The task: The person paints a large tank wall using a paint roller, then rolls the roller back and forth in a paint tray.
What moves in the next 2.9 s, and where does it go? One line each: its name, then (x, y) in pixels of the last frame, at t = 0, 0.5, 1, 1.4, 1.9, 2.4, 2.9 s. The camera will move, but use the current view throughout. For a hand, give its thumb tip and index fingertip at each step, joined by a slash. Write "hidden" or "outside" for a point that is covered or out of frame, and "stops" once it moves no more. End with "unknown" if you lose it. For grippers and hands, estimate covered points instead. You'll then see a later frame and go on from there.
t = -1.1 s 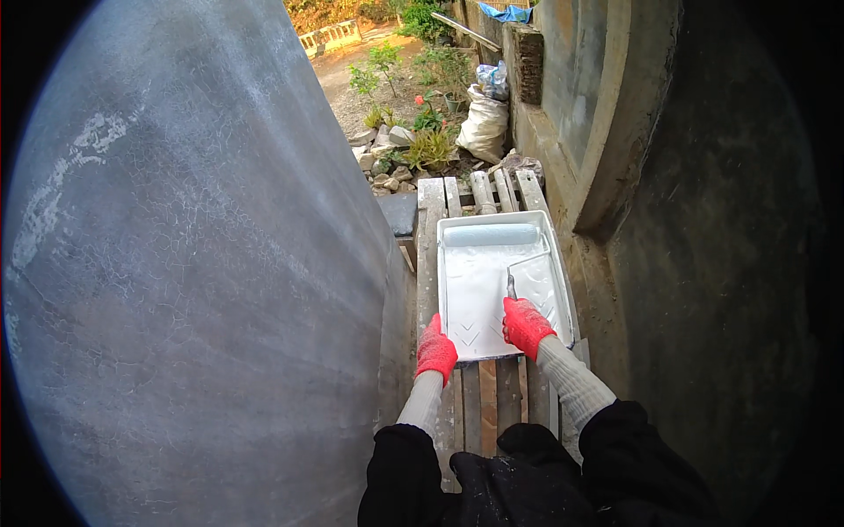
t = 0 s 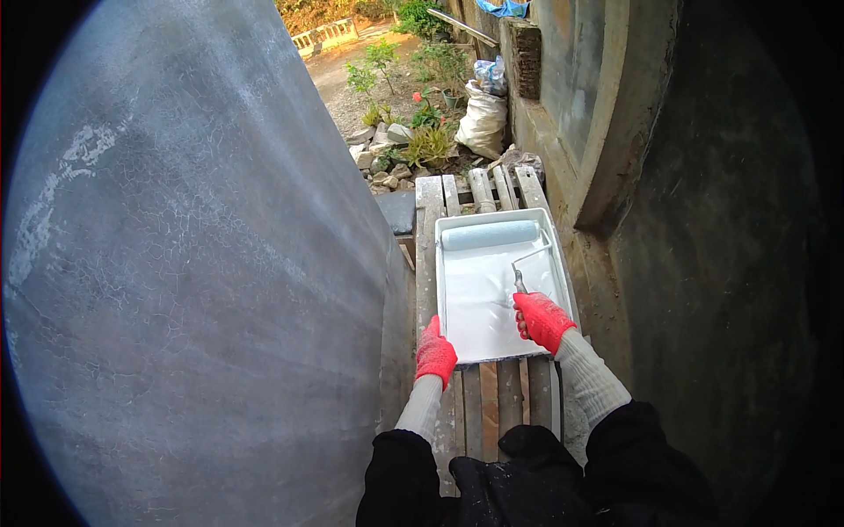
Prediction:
paint roller: (492, 236) (488, 234) (494, 199) (493, 192) (516, 199) (528, 209) (524, 224)
left hand: (440, 339)/(435, 316) (439, 339)/(435, 317) (508, 297)/(506, 298) (550, 300)/(547, 305) (551, 316)/(546, 319) (555, 321)/(546, 321) (551, 336)/(539, 330)
right hand: (516, 296)/(519, 307) (526, 310)/(526, 319) (540, 327)/(537, 325) (543, 337)/(548, 353) (526, 357)/(530, 359) (533, 351)/(534, 354) (533, 355)/(532, 356)

